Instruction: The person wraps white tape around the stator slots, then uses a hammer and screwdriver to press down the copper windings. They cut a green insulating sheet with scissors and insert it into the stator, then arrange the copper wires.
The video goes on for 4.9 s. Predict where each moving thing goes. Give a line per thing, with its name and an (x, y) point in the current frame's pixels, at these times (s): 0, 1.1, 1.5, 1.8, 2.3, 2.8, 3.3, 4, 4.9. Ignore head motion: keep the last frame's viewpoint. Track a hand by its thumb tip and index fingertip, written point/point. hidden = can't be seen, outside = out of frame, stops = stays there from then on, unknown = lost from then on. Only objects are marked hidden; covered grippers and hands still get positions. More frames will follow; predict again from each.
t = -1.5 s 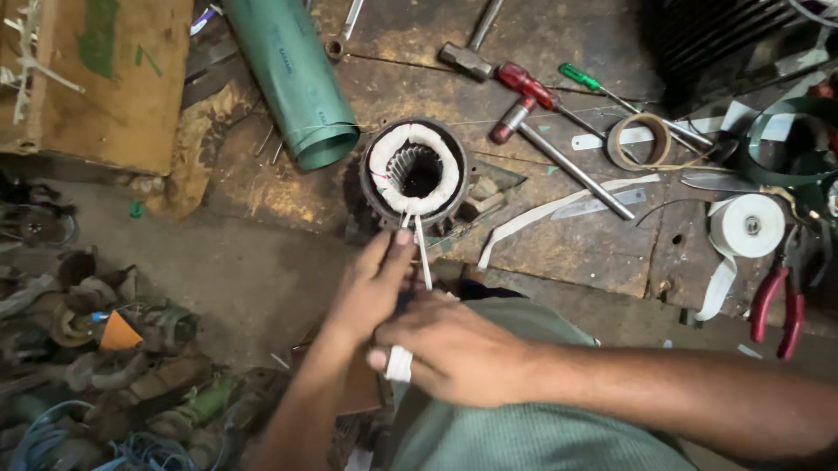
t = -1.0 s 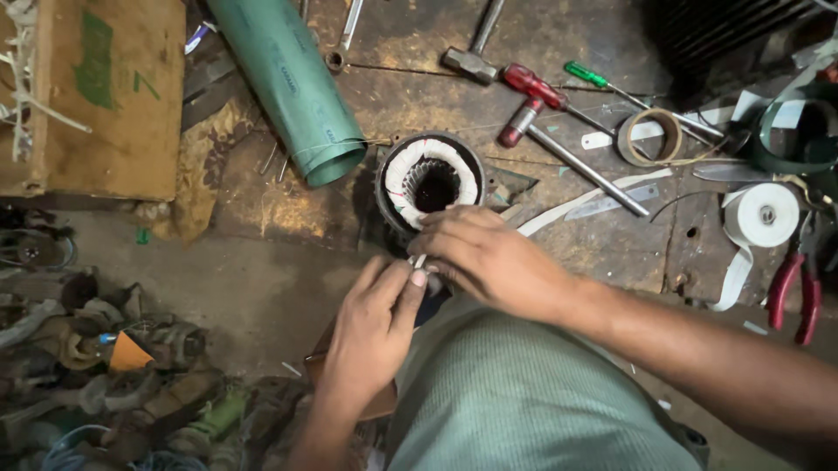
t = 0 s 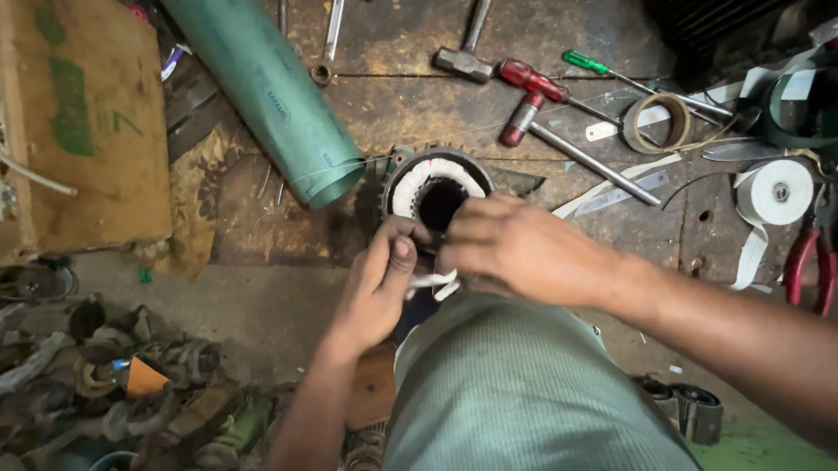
motor stator with copper windings: (436, 200) (443, 199) (439, 181) (441, 193) (441, 204) (441, 204) (440, 203) (438, 197) (439, 206)
white cotton tape strip: (433, 279) (451, 258) (462, 253) (469, 256) (440, 277) (448, 282) (458, 255) (416, 268) (422, 262)
left hand: (419, 243)/(425, 236) (421, 281)/(416, 269) (433, 244)/(409, 270) (435, 254)/(405, 272) (466, 314)/(462, 310) (447, 311)/(444, 293) (439, 269)/(439, 268) (407, 287)/(393, 282) (394, 295)/(384, 300)
right hand: (471, 288)/(448, 265) (489, 384)/(482, 345) (495, 349)/(496, 320) (519, 343)/(504, 316) (483, 319)/(456, 300) (466, 312)/(447, 292) (463, 284)/(461, 263) (468, 285)/(461, 276) (718, 216)/(726, 209)

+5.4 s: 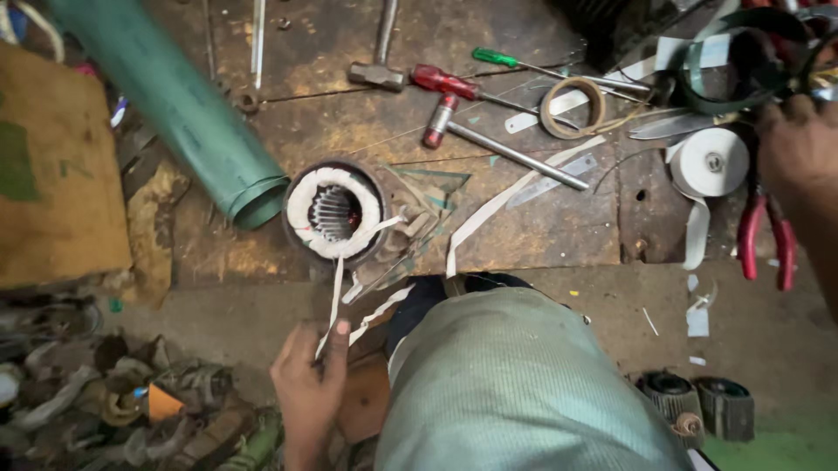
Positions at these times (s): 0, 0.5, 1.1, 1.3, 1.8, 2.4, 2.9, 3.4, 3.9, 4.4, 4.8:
white cotton tape strip: (337, 290) (336, 296) (327, 267) (332, 275) (347, 305) (319, 240) (319, 260) (292, 321) (461, 328) (543, 134) (562, 116)
brass-handled scissors: (674, 126) (700, 123) (518, 246) (443, 268) (405, 253) (460, 293) (389, 255) (597, 199) (613, 198) stops
thin wire lacing needle: hidden hidden hidden hidden hidden (362, 269) (362, 269) (362, 269) (348, 271) (334, 272) (340, 266)
left hand: (341, 325)/(329, 334) (349, 318)/(325, 290) (320, 269)/(314, 270) (326, 288)/(325, 281) (328, 307)/(331, 289) (333, 243)/(324, 235) (328, 264)/(326, 249) (268, 361)/(258, 342) (446, 346)/(450, 310) (339, 288)/(321, 291) (338, 281)/(331, 280)
right hand: (750, 99)/(758, 90) (713, 136)/(734, 110) (547, 305)/(571, 247) (480, 311)/(489, 260) (447, 290)/(444, 261) (457, 351)/(502, 298) (409, 303)/(431, 263) (574, 236)/(610, 238) (471, 278)/(440, 245) (604, 83)/(609, 74) (543, 149)/(543, 124)

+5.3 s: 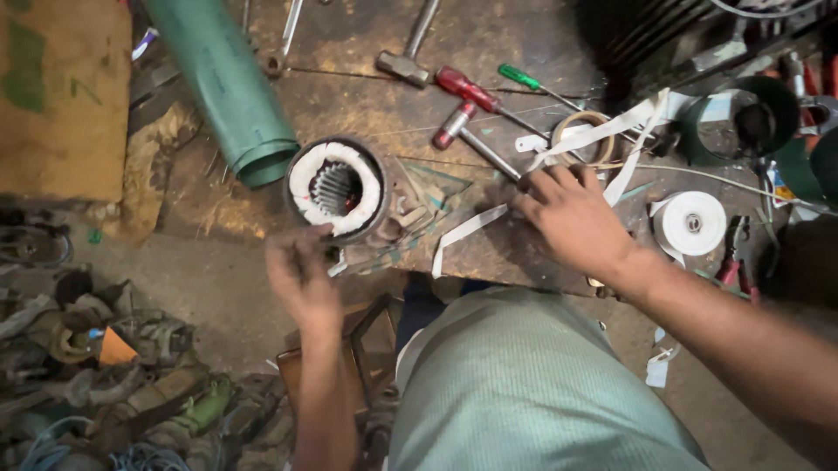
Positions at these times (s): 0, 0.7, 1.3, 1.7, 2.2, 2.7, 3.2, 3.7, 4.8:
motor stator with copper windings: (343, 192) (343, 192) (343, 192) (343, 192) (343, 192) (343, 192) (343, 192) (346, 194) (355, 97)
green insulating sheet roll: (223, 81) (223, 81) (223, 81) (223, 81) (223, 81) (223, 81) (135, 37) (110, 30) (133, 51)
thin wire lacing needle: (360, 272) (408, 315) (403, 305) hidden hidden hidden hidden hidden hidden
left hand: (309, 238)/(312, 240) (423, 359)/(427, 350) (369, 376)/(378, 363) (382, 361)/(379, 339) (436, 389)/(444, 352) (256, 262)/(216, 233) (163, 203)/(123, 154) (175, 222)/(124, 186) outside
right hand: (531, 227)/(513, 193) (424, 300)/(390, 283) (457, 257)/(444, 239) (509, 196)/(506, 213) (486, 357)/(479, 366) (518, 224)/(517, 190) (508, 220)/(503, 197) (422, 235)/(437, 207) (421, 128)/(445, 112)

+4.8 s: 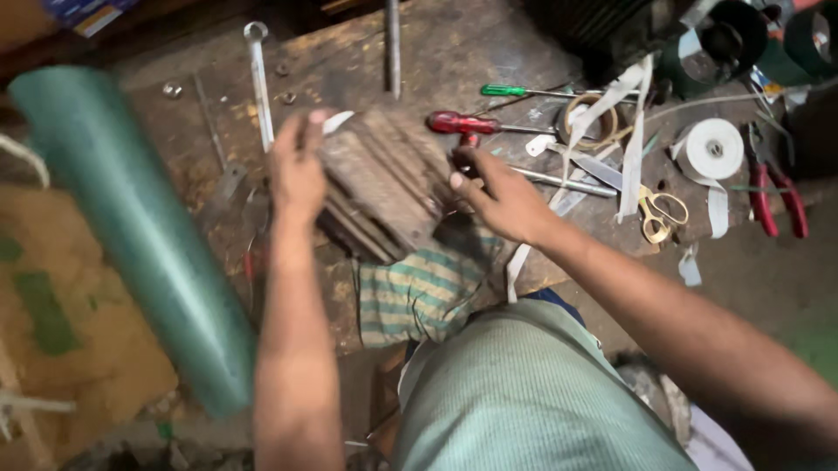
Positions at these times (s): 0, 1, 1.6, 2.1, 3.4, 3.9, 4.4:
motor stator with copper windings: (382, 183) (349, 172) (348, 198) (352, 210) (396, 253) (408, 295) (408, 295)
green striped cloth: (422, 290) (432, 288) (428, 291) (426, 296) (473, 289) stops
left hand: (319, 102)/(317, 98) (364, 211)/(288, 211) (321, 202)/(284, 201) (329, 178)/(260, 175) (464, 246)/(409, 248) outside/(694, 451) outside
right hand: (454, 182)/(460, 155) (442, 348)/(404, 311) (441, 300)/(437, 247) (436, 269)/(432, 213) (454, 231)/(439, 185) (520, 244)/(497, 214) (739, 330)/(612, 316)

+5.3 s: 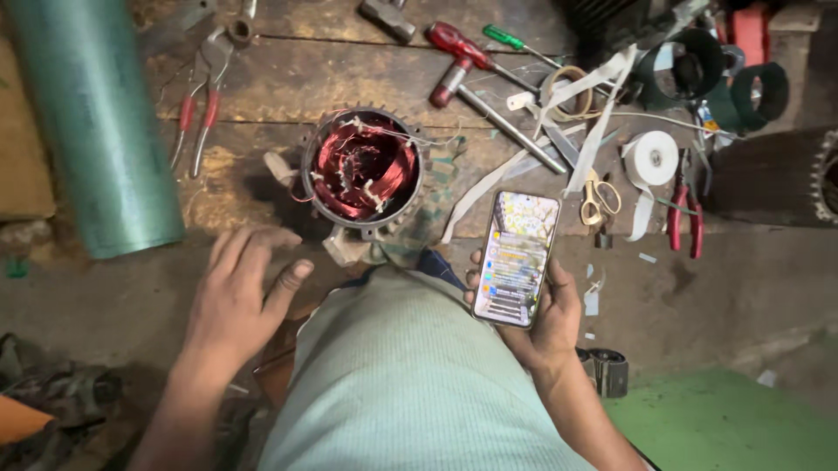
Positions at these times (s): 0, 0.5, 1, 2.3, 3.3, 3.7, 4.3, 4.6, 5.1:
motor stator with copper windings: (363, 174) (363, 174) (368, 170) (364, 157) (381, 172) (380, 173) (390, 183) (381, 166) (378, 157)
smartphone: (517, 259) (569, 268) hidden hidden hidden hidden hidden hidden hidden
left hand: (309, 262)/(290, 237) (356, 251)/(318, 210) (372, 238)/(319, 195) (382, 192)/(370, 177) (425, 239)/(397, 205) (423, 238)/(403, 211) (296, 177)/(306, 173) (394, 249)/(353, 232) (415, 200)/(368, 169)
right hand: (557, 261)/(500, 242) (611, 259)/(542, 252) (547, 307)/(559, 305) (417, 189)/(391, 164) (438, 220)/(409, 190) (436, 223)/(412, 196) (425, 125)/(395, 100) (308, 54)/(297, 107) (410, 166)/(402, 144)

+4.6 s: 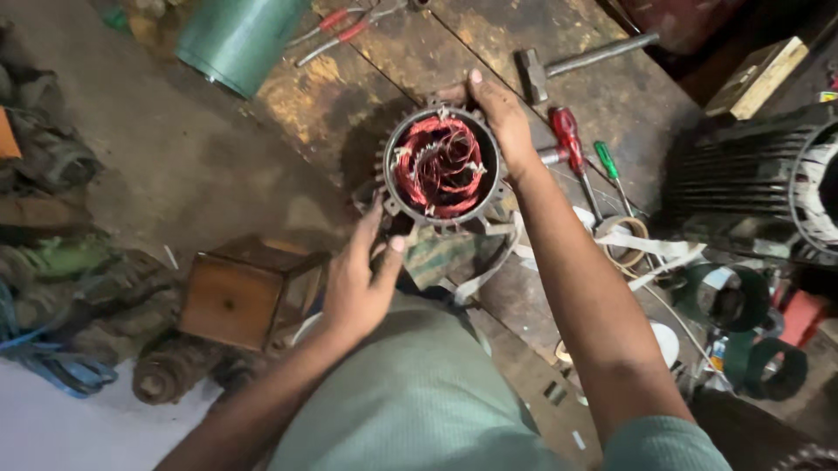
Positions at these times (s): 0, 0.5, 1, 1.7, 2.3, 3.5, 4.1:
motor stator with copper windings: (441, 167) (446, 160) (428, 158) (451, 182) (446, 173) stops
red-handled screwdriver: (570, 144) (570, 144) (570, 144) (570, 144) (570, 144) (570, 140) outside
left hand: (397, 236)/(378, 198) (445, 212)/(430, 159) (396, 97)/(419, 59) (483, 157)/(531, 123) (477, 203)/(511, 192) (282, 372)/(280, 364) (426, 284)/(459, 272)
right hand: (461, 37)/(419, 71) (464, 183)/(471, 161) (402, 186)/(455, 133) (449, 185)/(504, 162) (457, 194)/(473, 184) (562, 139)/(580, 126) (778, 206)/(803, 187)

